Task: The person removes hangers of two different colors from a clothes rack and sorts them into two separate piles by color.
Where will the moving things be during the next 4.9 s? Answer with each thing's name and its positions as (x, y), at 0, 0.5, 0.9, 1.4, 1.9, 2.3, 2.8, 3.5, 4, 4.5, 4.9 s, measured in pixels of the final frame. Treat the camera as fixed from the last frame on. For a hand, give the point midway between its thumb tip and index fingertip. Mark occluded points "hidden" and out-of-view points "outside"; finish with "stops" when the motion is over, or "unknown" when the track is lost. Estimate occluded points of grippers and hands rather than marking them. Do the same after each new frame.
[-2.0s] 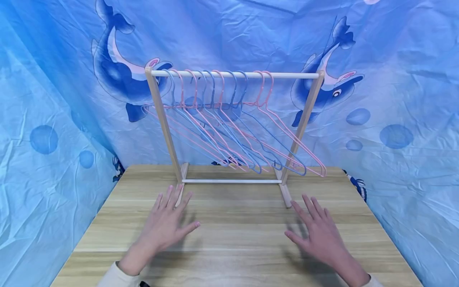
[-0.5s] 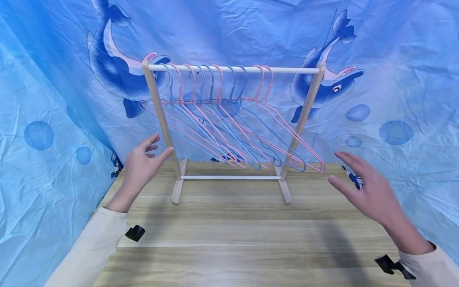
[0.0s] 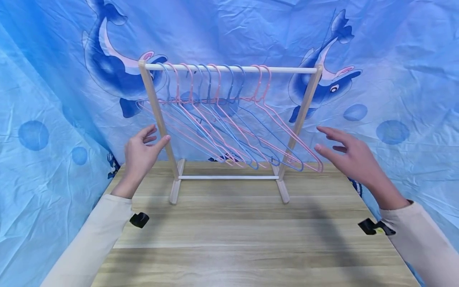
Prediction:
pink wire hanger: (276, 126) (276, 126) (276, 126) (276, 126) (277, 125) (278, 125) (280, 123) (288, 117) (305, 118) (323, 126) (332, 136)
right hand: (315, 137) (298, 127) (291, 127) (286, 128) (287, 129) (290, 125) (294, 121) (309, 113) (330, 113) (350, 124) (361, 135)

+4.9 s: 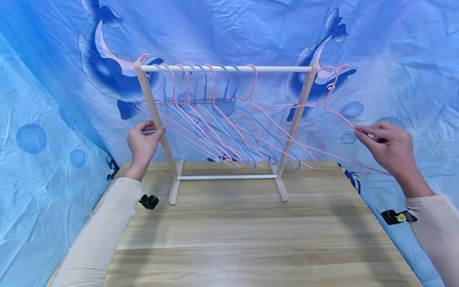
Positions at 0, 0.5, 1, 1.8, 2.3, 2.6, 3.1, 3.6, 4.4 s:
pink wire hanger: (328, 133) (333, 147) (334, 164) (333, 192) (331, 205) (329, 211) (327, 215) (325, 218) (320, 221)
right hand: (356, 132) (362, 146) (366, 164) (367, 189) (366, 200) (364, 205) (360, 209) (354, 212) (346, 215)

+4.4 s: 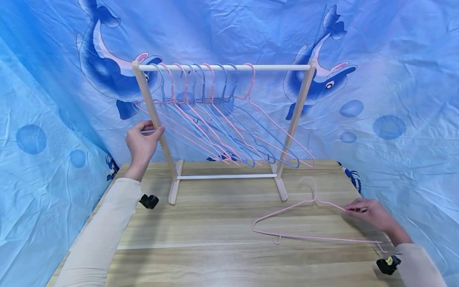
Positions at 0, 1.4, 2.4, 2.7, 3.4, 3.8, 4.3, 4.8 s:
right hand: (346, 214) (337, 214) (334, 151) (323, 139) (289, 116) (273, 115) (265, 116) (264, 116)

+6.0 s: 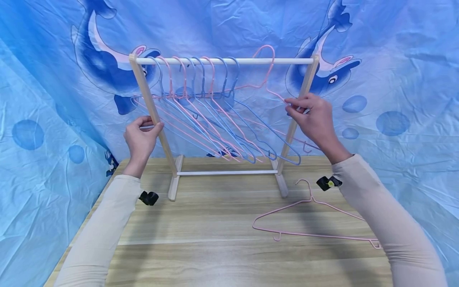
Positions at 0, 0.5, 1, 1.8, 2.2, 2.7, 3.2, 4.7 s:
pink wire hanger: (273, 110) (287, 108) (301, 118) (316, 140) (323, 152) (327, 167) (330, 184) (325, 211)
right hand: (284, 103) (304, 98) (319, 110) (338, 136) (346, 148) (351, 164) (353, 180) (345, 206)

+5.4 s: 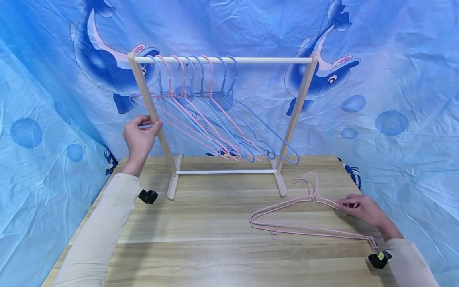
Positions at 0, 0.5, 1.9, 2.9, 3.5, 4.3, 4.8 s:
right hand: (336, 208) (332, 209) (320, 157) (274, 117) (250, 112) (248, 110) (251, 105)

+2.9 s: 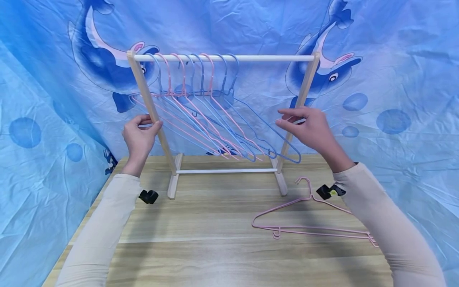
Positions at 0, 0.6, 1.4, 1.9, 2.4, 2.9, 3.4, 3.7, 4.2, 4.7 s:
blue wire hanger: (246, 117) (246, 117) (245, 117) (244, 116) (248, 110) (259, 109) (270, 117) (276, 124) (280, 136) (275, 147)
right hand: (275, 116) (251, 111) (249, 109) (252, 104) (261, 98) (276, 96) (289, 105) (296, 114) (299, 127) (294, 137)

